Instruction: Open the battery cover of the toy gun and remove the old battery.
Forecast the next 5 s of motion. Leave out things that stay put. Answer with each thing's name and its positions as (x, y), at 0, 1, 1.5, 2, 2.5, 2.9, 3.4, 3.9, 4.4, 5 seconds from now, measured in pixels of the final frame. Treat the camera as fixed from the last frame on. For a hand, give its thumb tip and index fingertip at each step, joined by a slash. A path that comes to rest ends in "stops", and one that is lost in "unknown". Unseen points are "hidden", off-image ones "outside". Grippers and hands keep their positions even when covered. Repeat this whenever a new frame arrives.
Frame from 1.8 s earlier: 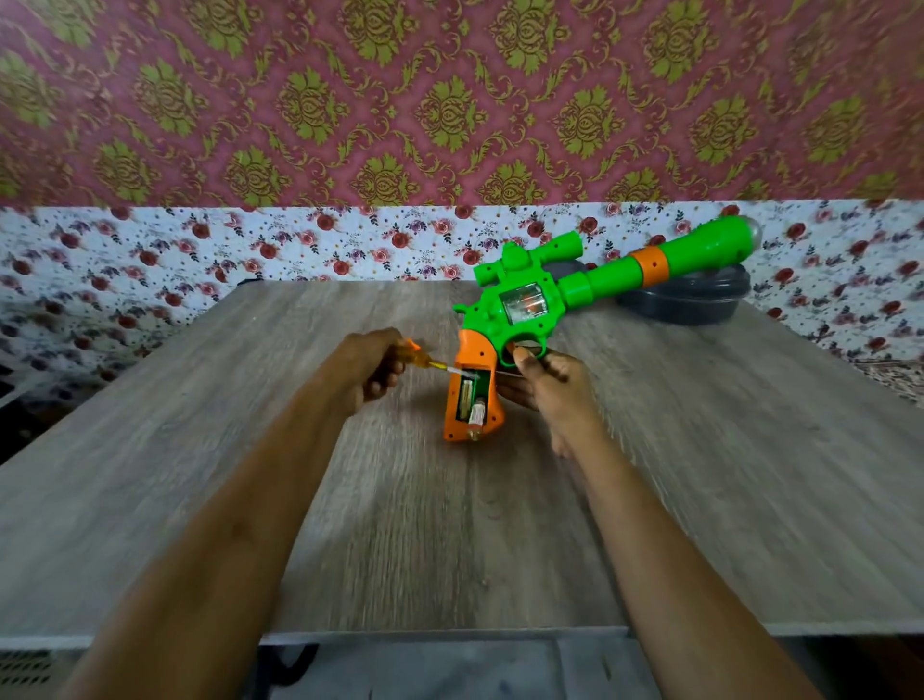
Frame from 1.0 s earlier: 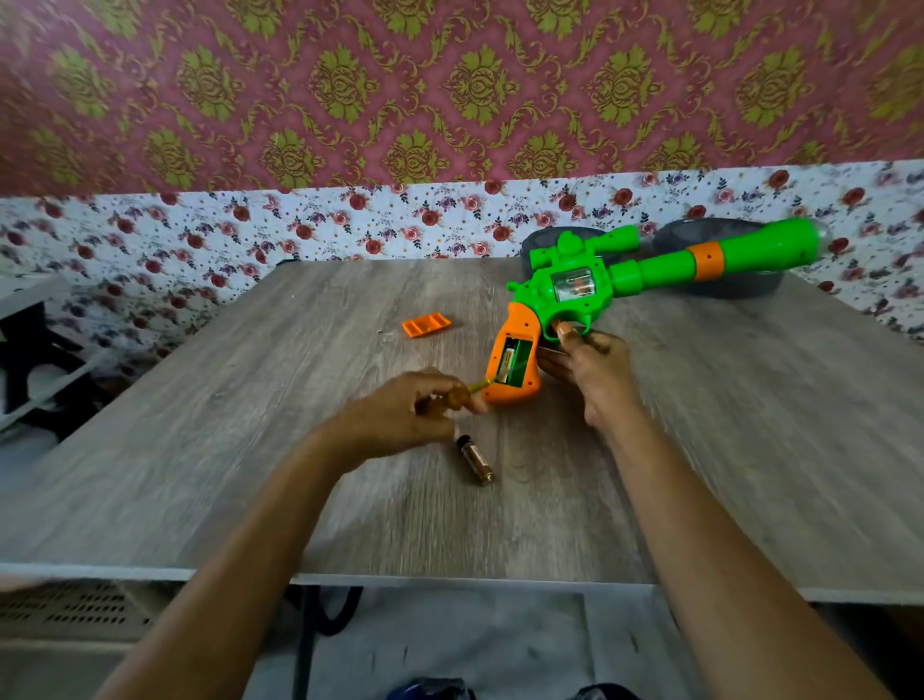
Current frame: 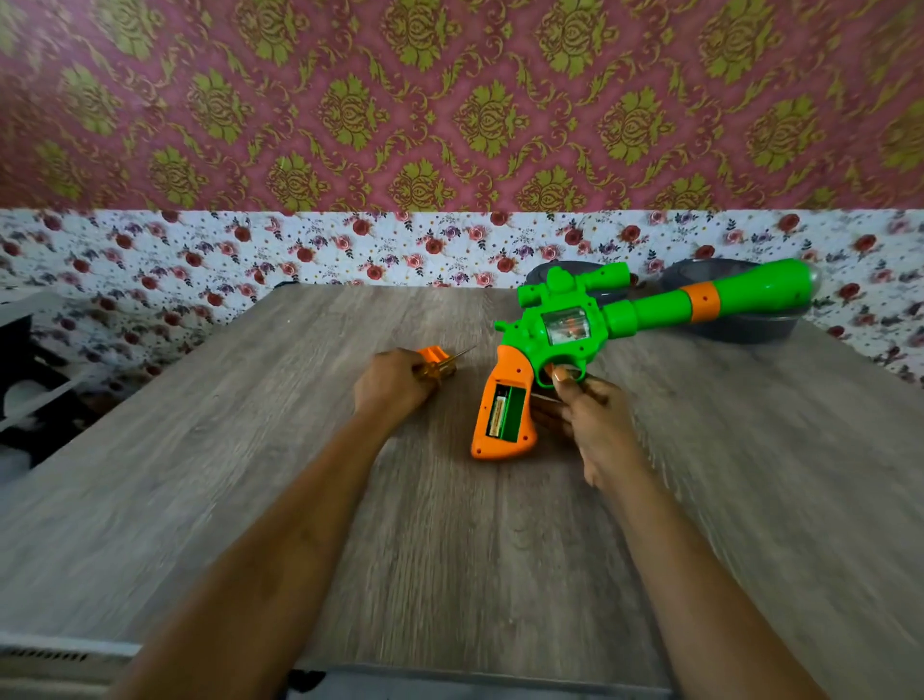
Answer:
green and orange toy gun: (599, 322) (590, 319) (590, 320) (589, 325) (596, 325) (624, 331) (596, 333) (591, 321) (589, 319) (599, 324)
yellow screwdriver: (442, 365) (442, 424) (444, 425) (450, 436) (456, 441) (495, 465) (431, 420) (444, 429) (443, 423) (458, 420)
left hand: (434, 373)/(425, 373) (444, 412)/(423, 357) (458, 421)/(429, 380) (461, 427)/(447, 389) (474, 445)/(458, 425) (493, 495)/(494, 482) (439, 406)/(398, 379) (442, 406)/(432, 370) (436, 400)/(421, 372) (457, 394)/(439, 378)

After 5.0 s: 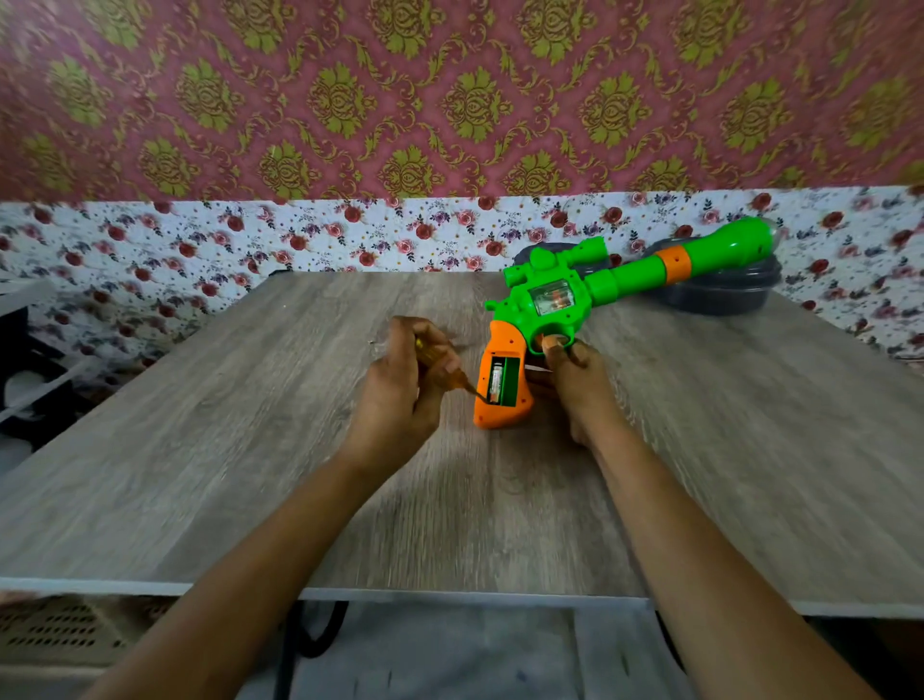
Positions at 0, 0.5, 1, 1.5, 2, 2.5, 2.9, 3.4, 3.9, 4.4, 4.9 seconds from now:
green and orange toy gun: (582, 292) (604, 319) (581, 286) (588, 282) (589, 284) (588, 260) (444, 263) (468, 258) (601, 288) (588, 284) (563, 292)
yellow screwdriver: (453, 375) (503, 426) (468, 366) (432, 352) (361, 389) (410, 403) (424, 403) (424, 407) (358, 398) (313, 361) (268, 323)
AA battery: (497, 381) (506, 356) (496, 371) (460, 346) (448, 353) hidden hidden hidden hidden (441, 357) (441, 357)
AA battery: hidden hidden hidden (495, 369) (495, 369) (495, 369) (481, 368) (465, 368) (452, 357) (446, 364) (446, 364)
left hand: (452, 352)/(435, 338) (510, 467)/(520, 460) (501, 377)/(469, 389) (456, 363)/(443, 375) (455, 349)/(427, 352) (461, 353)/(470, 359) (460, 351)/(473, 349) (466, 361)/(480, 356) (450, 346)/(442, 337) (386, 301)/(393, 296) (268, 319)/(250, 286)
right hand: (544, 336)/(532, 335) (559, 340)/(551, 344) (541, 334)/(530, 332) (543, 330)/(534, 333) (546, 330)/(535, 331) (541, 323)/(534, 316) (457, 326)/(470, 314) (480, 314)/(495, 302) (556, 330)/(546, 338) (545, 330)/(537, 336) (530, 338)/(519, 343)

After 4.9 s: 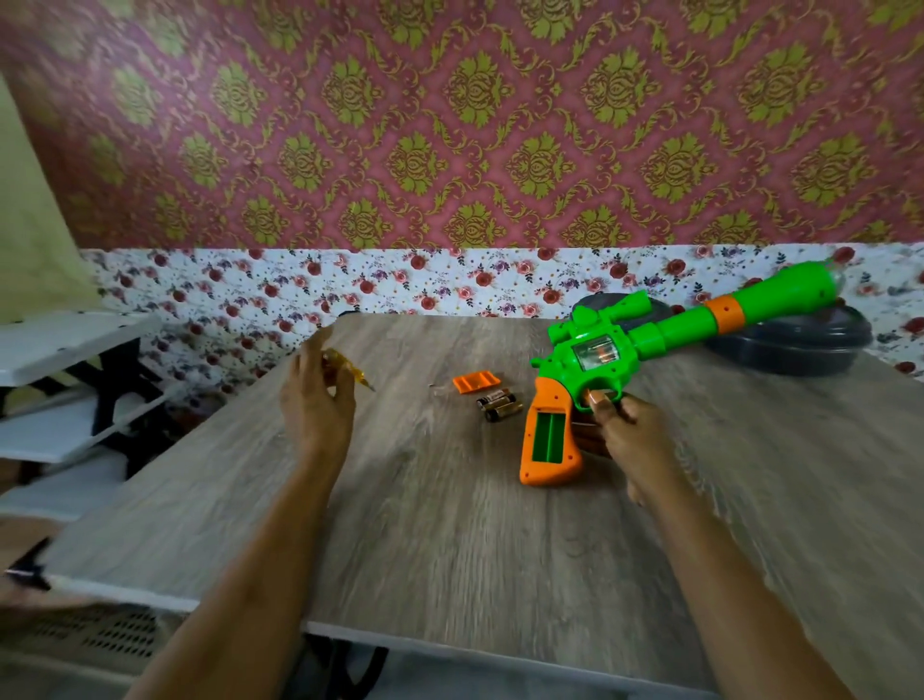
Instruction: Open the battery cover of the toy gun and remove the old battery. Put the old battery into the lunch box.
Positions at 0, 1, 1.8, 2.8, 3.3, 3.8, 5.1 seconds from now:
green and orange toy gun: (625, 346) (628, 390) (591, 445) (583, 439) stops
yellow screwdriver: (344, 367) (340, 409) stops
large round translucent grey lunch box: (787, 351) (787, 351) (787, 351) (787, 351) (811, 370) outside outside
large round dark grey lid: (791, 325) (791, 325) (791, 325) (791, 325) (822, 333) outside outside
left hand: (343, 362)/(331, 332) (529, 475)/(529, 428) (481, 525)/(478, 510) (795, 363)/(792, 304) (799, 369)/(808, 333) outside outside
right hand: (590, 392)/(578, 396) (579, 428)/(570, 439) (591, 470)/(596, 486) (880, 456)/(909, 431) (880, 453)/(920, 424) outside outside

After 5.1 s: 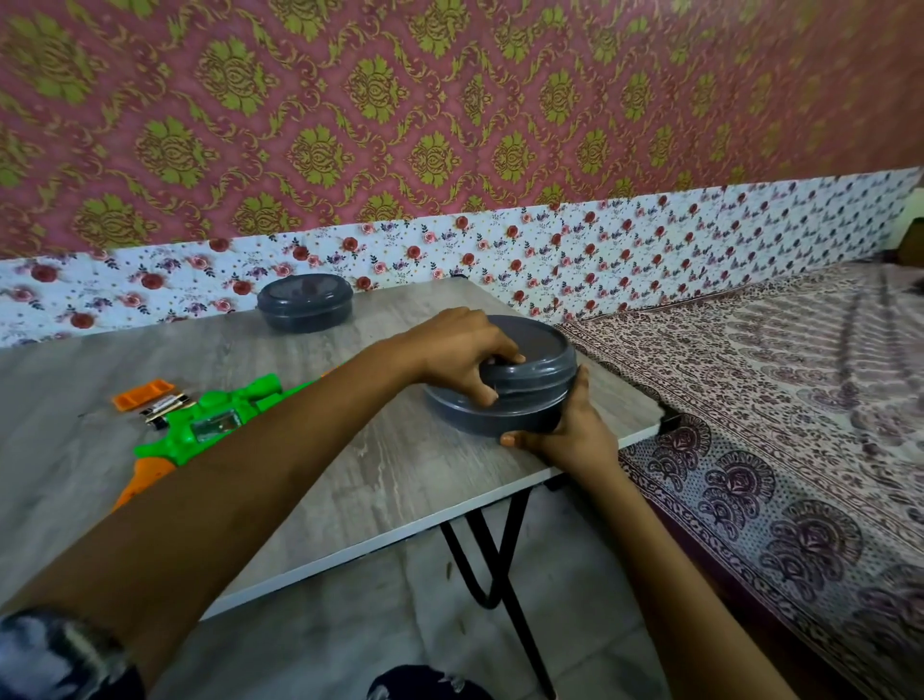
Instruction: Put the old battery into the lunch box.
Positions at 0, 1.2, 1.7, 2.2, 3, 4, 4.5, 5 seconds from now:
AA battery: (162, 404) (162, 404) (162, 404) (162, 404) (168, 397) (154, 396) (154, 391) (204, 365)
AA battery: (167, 410) (167, 410) (167, 410) (167, 410) (145, 415) (111, 426) (109, 435) (111, 411)
large round translucent grey lunch box: (500, 400) (494, 387) stops
large round dark grey lid: (513, 354) (443, 317) stops
left hand: (502, 390)/(525, 357) (401, 332)/(394, 326) (318, 326)/(321, 325) (60, 396)/(78, 395) (146, 412)/(153, 409) (129, 436)/(112, 420) (131, 440)/(122, 429) (121, 415)/(118, 411)
right hand: (498, 435)/(581, 356) (551, 349)/(558, 335) (544, 339)/(553, 317) (209, 370)/(212, 357) (167, 411)/(186, 395) (169, 397)/(170, 393) (161, 399)/(168, 390) (216, 372)/(219, 363)

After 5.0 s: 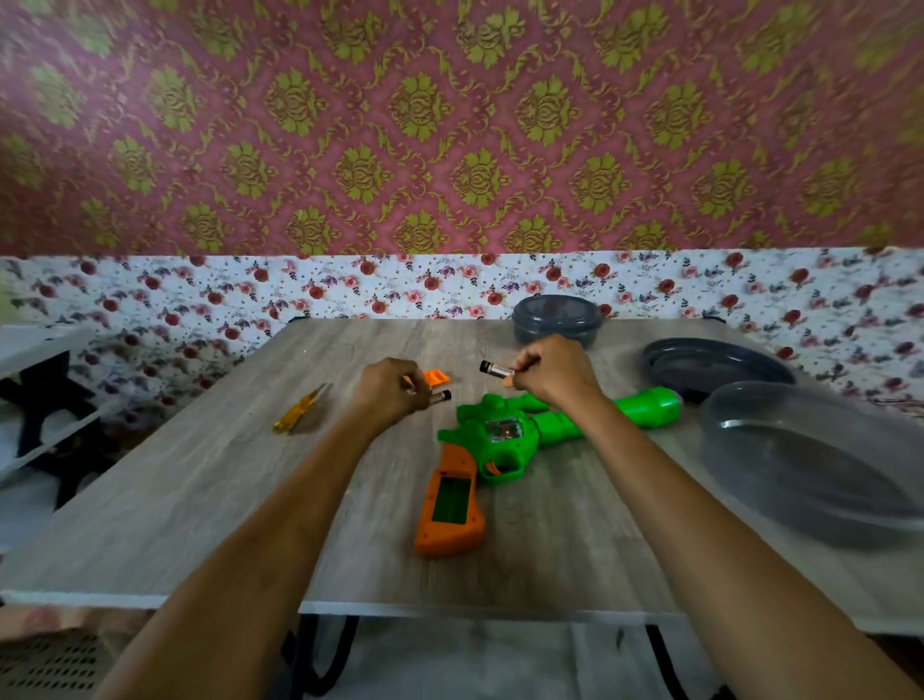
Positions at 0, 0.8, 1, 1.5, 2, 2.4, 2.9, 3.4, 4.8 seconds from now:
AA battery: (497, 371) (840, 462) (834, 478) (838, 484) (838, 484) (838, 484) hidden hidden hidden
AA battery: (437, 397) (858, 478) (856, 483) (811, 435) (811, 435) (811, 435) hidden hidden hidden
large round translucent grey lunch box: (813, 462) (813, 462) (813, 462) (782, 461) (782, 463) (785, 462) (790, 477) (803, 484) (817, 487)
large round dark grey lid: (716, 367) (716, 367) (716, 367) (716, 367) (724, 366) (738, 303) (778, 409) (817, 433) (828, 440)
left hand: (426, 397)/(423, 393) (776, 455)/(782, 459) (772, 461)/(775, 462) (668, 373)/(681, 374) (680, 380)/(681, 380) (695, 293)/(688, 284) (680, 378)/(705, 383) (749, 398)/(720, 418) (781, 414)/(751, 382)
right hand: (508, 381)/(509, 372) (878, 454)/(885, 446) (859, 459)/(860, 454) outside outside/(923, 423) outside outside outside outside

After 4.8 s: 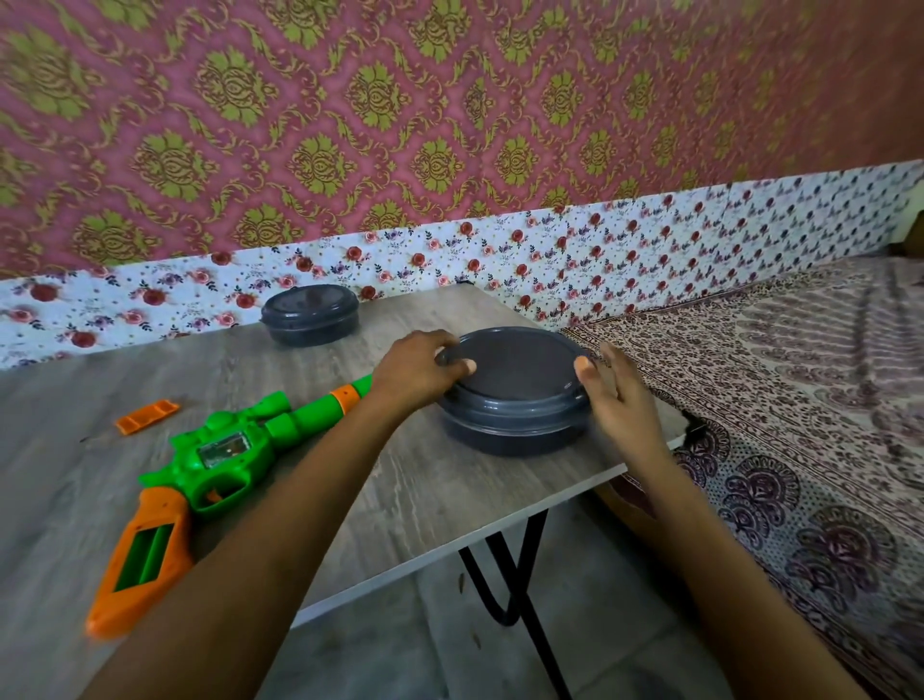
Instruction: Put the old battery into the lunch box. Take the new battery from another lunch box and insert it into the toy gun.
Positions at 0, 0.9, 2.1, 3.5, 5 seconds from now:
large round translucent grey lunch box: (515, 408) (458, 315) (438, 298) stops
large round dark grey lid: (515, 368) (457, 287) (437, 276) stops
small round grey lunch box with lid: (310, 313) (310, 313) (312, 312) (533, 395) (547, 392)
left hand: (472, 358)/(455, 336) (434, 304)/(432, 294) (285, 304)/(278, 315) (493, 390)/(479, 392) (530, 424)/(548, 378)
right hand: (575, 357)/(601, 335) (464, 312)/(495, 281) (330, 295)/(356, 294) (566, 383)/(585, 368) (542, 446)/(584, 368)

